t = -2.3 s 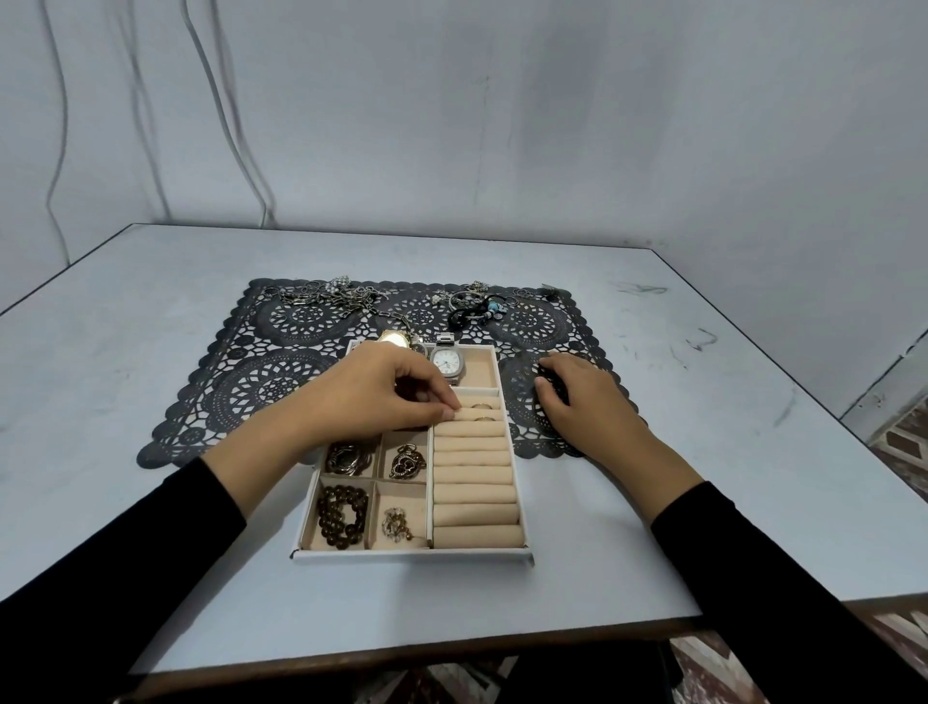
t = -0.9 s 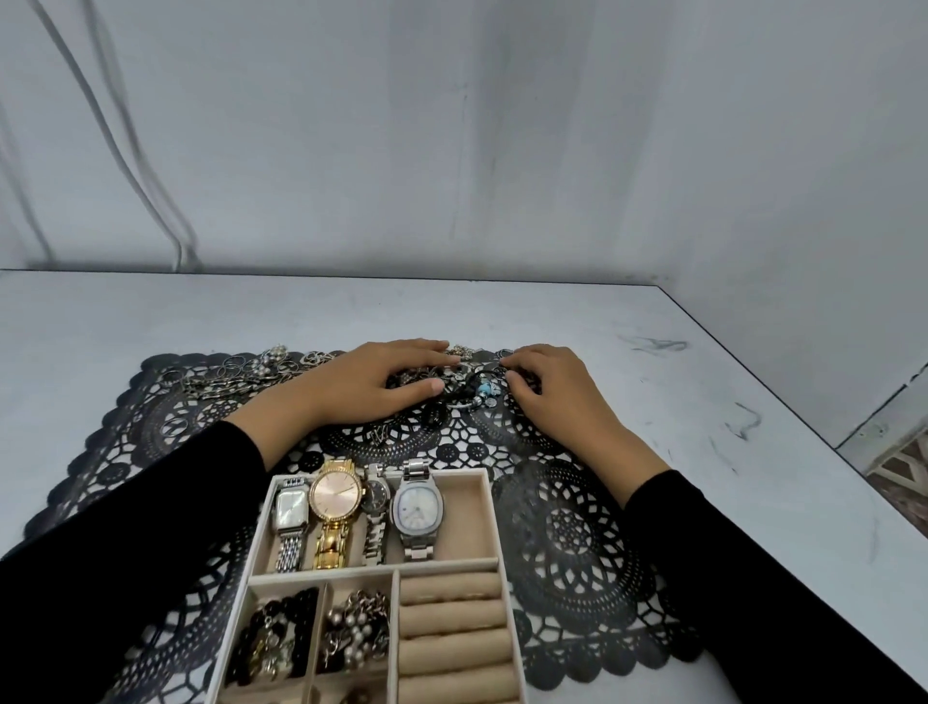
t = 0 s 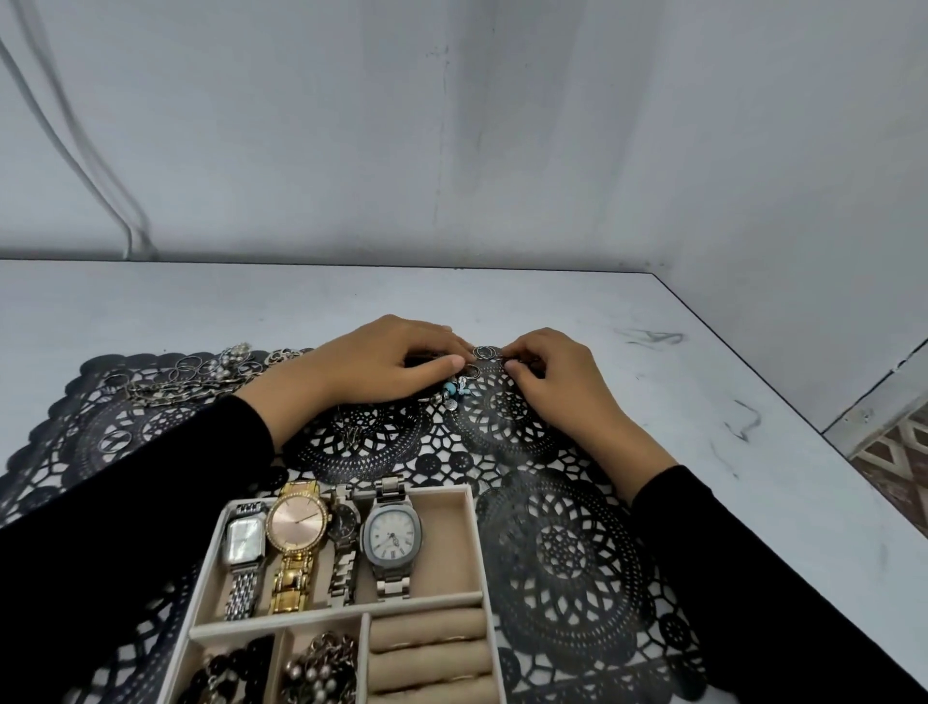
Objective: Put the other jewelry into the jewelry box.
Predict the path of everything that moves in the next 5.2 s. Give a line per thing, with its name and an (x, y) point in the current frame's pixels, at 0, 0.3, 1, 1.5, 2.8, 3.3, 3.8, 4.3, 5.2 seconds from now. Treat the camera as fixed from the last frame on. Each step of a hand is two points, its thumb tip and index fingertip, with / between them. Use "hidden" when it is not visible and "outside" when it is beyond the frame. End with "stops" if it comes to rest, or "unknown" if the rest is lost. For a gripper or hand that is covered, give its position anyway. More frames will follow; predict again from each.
thin gold ring: hidden hidden (503, 362) (501, 363) (462, 517) (451, 695) outside outside outside
thin gold ring: hidden hidden (478, 370) (478, 369) (334, 525) (301, 679) outside outside (331, 687)
left hand: (462, 358)/(478, 359) (477, 366)/(486, 359) (480, 374)/(484, 365) (478, 372)/(487, 367) (332, 533)/(334, 489) outside/(297, 634) outside/(317, 682) outside/(322, 680) outside/(321, 651)
right hand: (509, 360)/(500, 352) (510, 361)/(502, 354) (506, 358)/(512, 354) (508, 355)/(506, 355) (484, 508)/(479, 469) (482, 688)/(471, 651) outside outside outside

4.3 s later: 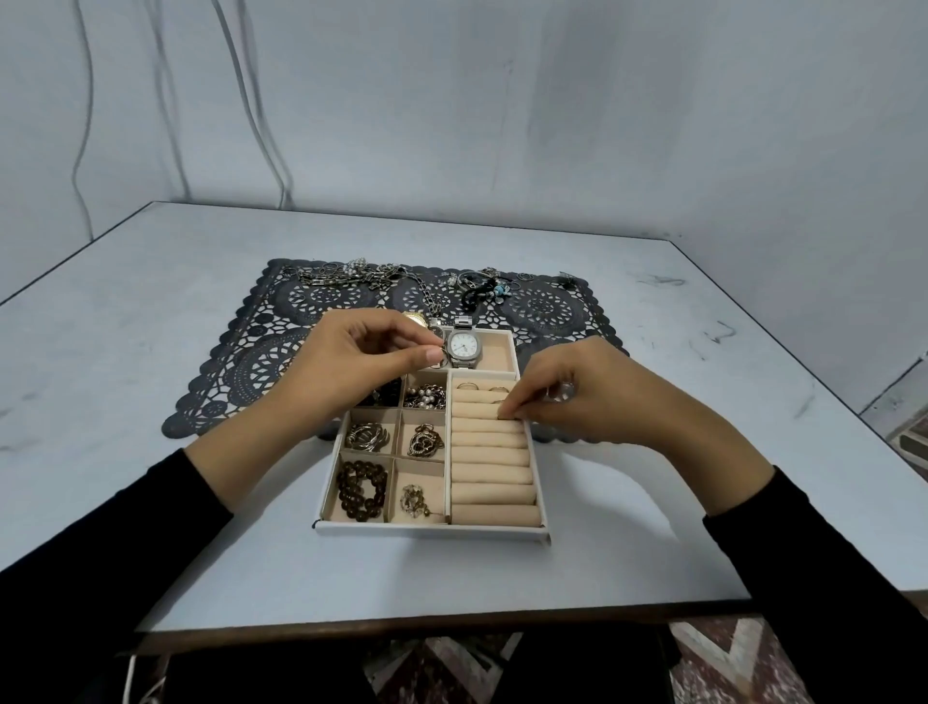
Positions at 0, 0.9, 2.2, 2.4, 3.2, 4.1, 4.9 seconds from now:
thin gold ring: (444, 353) (445, 354) (478, 405) (480, 411) (477, 412) (475, 414) (470, 415)
left hand: (439, 358)/(443, 343) (440, 358)/(439, 343) (480, 402)/(481, 390) (482, 409)/(482, 398) (474, 407)/(482, 399) (474, 412)/(484, 405) (457, 337)/(464, 327)
right hand: (513, 410)/(498, 411) (509, 415)/(496, 412) (553, 371)/(552, 354) (554, 373)/(553, 355) (553, 373)/(553, 357) (554, 373)/(553, 356) (553, 354)/(552, 333)

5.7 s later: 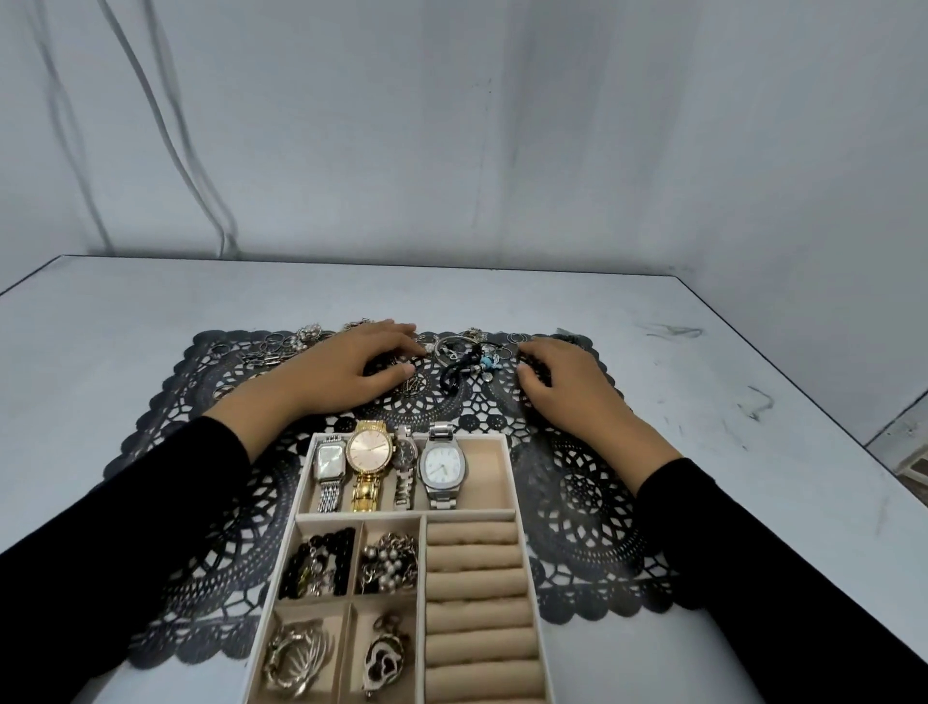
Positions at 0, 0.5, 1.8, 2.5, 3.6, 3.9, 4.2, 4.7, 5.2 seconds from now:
thin metal ring: hidden hidden (515, 347) (518, 344) (524, 345) (522, 342) (510, 347) (499, 400) (509, 498)
thin metal ring: hidden hidden (500, 349) (498, 351) (497, 335) (477, 333) (453, 338) (427, 398) (420, 514)
left hand: (413, 369)/(427, 353) (482, 375)/(507, 350) (501, 354)/(501, 346) (498, 356)/(494, 347) (494, 333)/(496, 330) (474, 328)/(477, 327) (450, 332)/(453, 333) (423, 387)/(425, 380) (414, 504)/(417, 481)
right hand: (519, 364)/(517, 343) (520, 346)/(505, 335) (520, 347)/(508, 339) (518, 349)/(520, 339) (527, 337)/(531, 335) (522, 337)/(524, 332) (511, 343)/(513, 335) (499, 390)/(500, 378) (515, 486)/(517, 467)

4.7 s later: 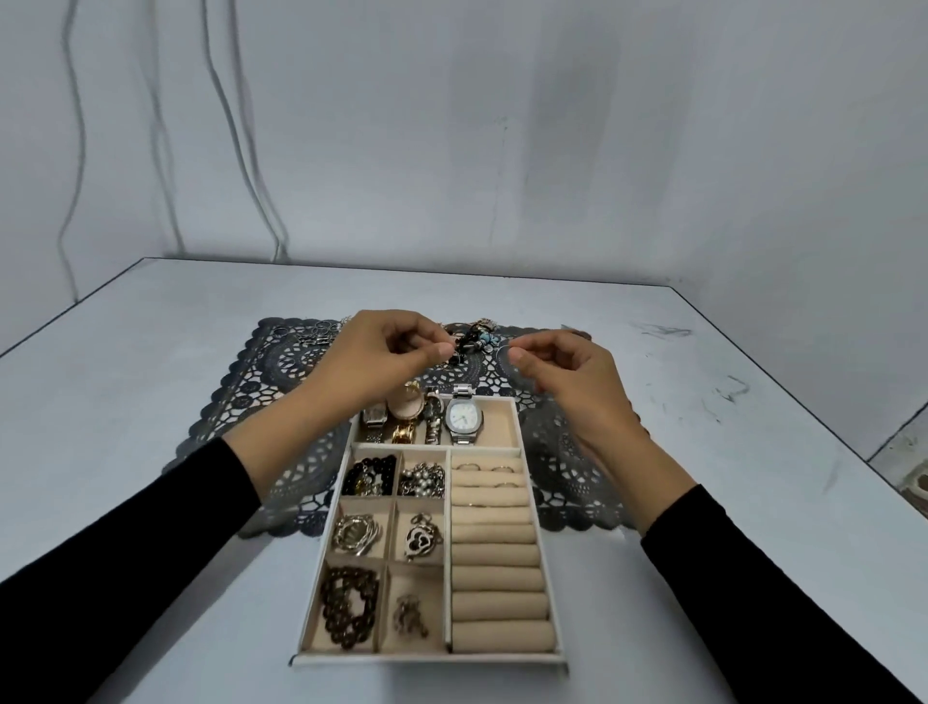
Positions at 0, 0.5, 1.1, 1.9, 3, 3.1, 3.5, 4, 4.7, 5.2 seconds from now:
thin metal ring: (509, 359) (515, 413) (515, 493) (510, 523) stops
thin metal ring: (454, 357) (451, 422) (453, 447) (454, 447) (455, 446) (454, 445) (465, 472) (483, 514) stops
left hand: (451, 349)/(453, 343) (447, 417)/(449, 402) (448, 447)/(453, 432) (448, 447)/(452, 430) (447, 449)/(450, 430) (449, 450)/(451, 431) (461, 472)/(466, 456) (487, 513)/(487, 498) (481, 509)/(490, 503) (476, 510)/(487, 502)
right hand: (510, 353)/(510, 343) (520, 409)/(522, 397) (529, 494)/(526, 485) (522, 521)/(508, 518) (518, 520)/(506, 520) (519, 516)/(509, 512) (578, 415)/(569, 415) (571, 446)/(566, 418) (572, 448)/(565, 430) (571, 449)/(565, 427)

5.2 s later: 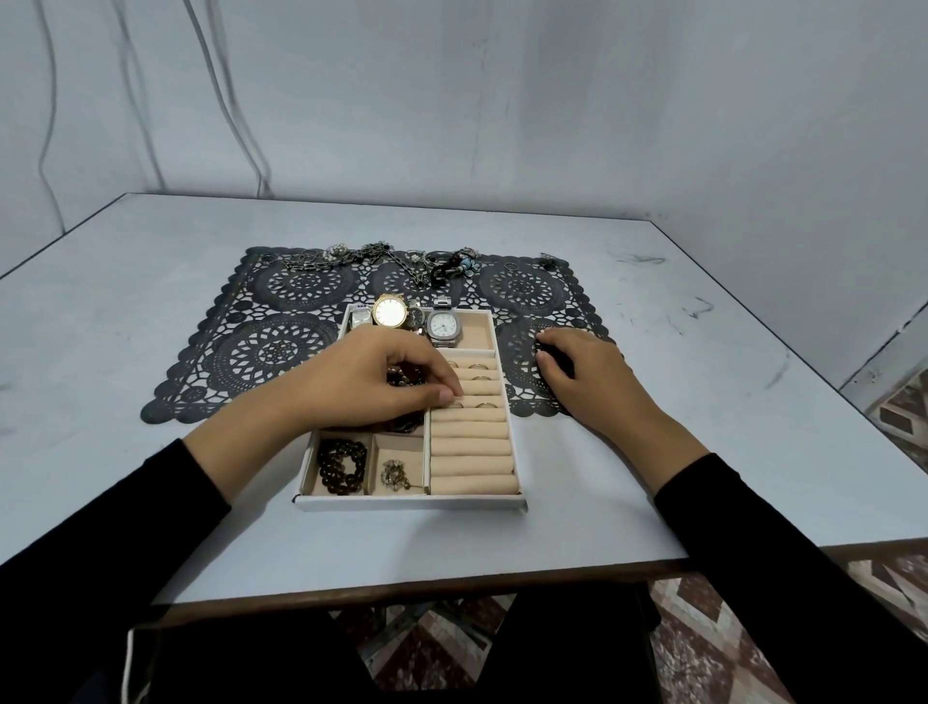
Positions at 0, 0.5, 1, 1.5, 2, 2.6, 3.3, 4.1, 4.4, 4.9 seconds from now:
left hand: (452, 392)/(462, 387) (456, 401)/(468, 397) (458, 401)/(468, 392) (434, 315)/(444, 306) (409, 255)/(422, 249) (419, 265)/(433, 251) (412, 260)/(426, 253) (385, 244)/(389, 237) (397, 246)/(400, 247) (401, 251)/(402, 252)
right hand: (541, 353)/(537, 337) (542, 354)/(536, 338) (544, 351)/(538, 334) (540, 346)/(535, 330) (519, 296)/(520, 281) (514, 267)/(505, 260) (494, 262)/(470, 252) (482, 260)/(475, 250) stops

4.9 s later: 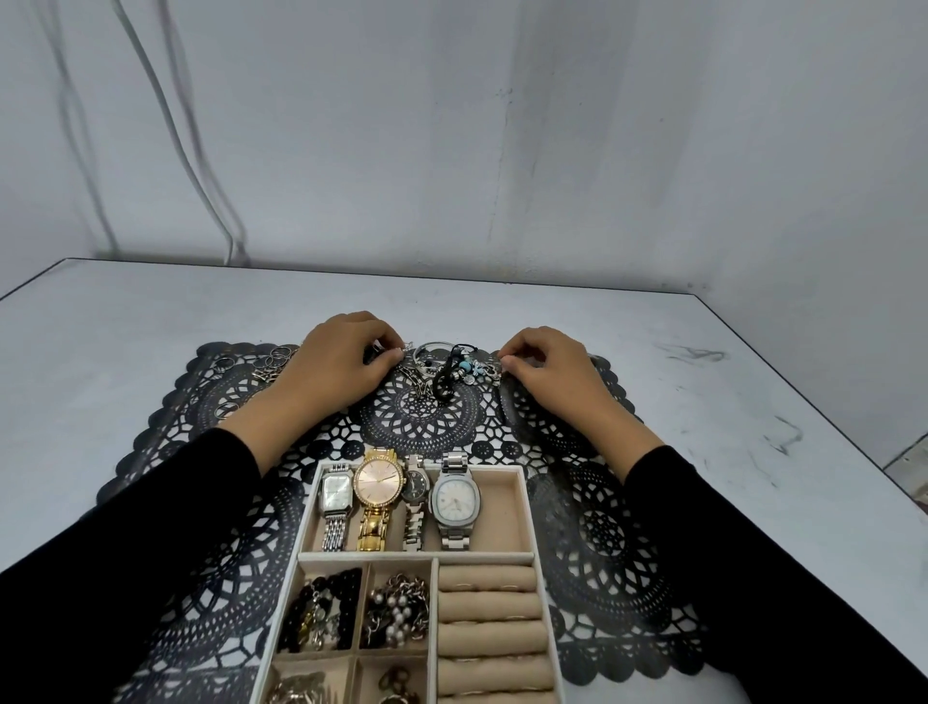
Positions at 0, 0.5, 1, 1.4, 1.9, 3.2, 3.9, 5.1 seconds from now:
small silver earring: (497, 359) (520, 344) (505, 344) (491, 407) (416, 558) outside outside outside
sparkly silver hoop earring: (406, 350) (408, 337) (370, 365) (314, 459) (247, 636) outside outside outside
left hand: (400, 352)/(400, 351) (393, 337)/(396, 329) (366, 356)/(370, 343) (319, 435)/(324, 412) (267, 571)/(271, 536) (229, 677)/(230, 619) (239, 683)/(246, 614) outside/(297, 651)
right hand: (504, 359)/(500, 360) (519, 334)/(516, 326) (505, 349)/(506, 341) (493, 415)/(491, 405) (433, 564)/(406, 524) outside outside (589, 554)/(585, 504)

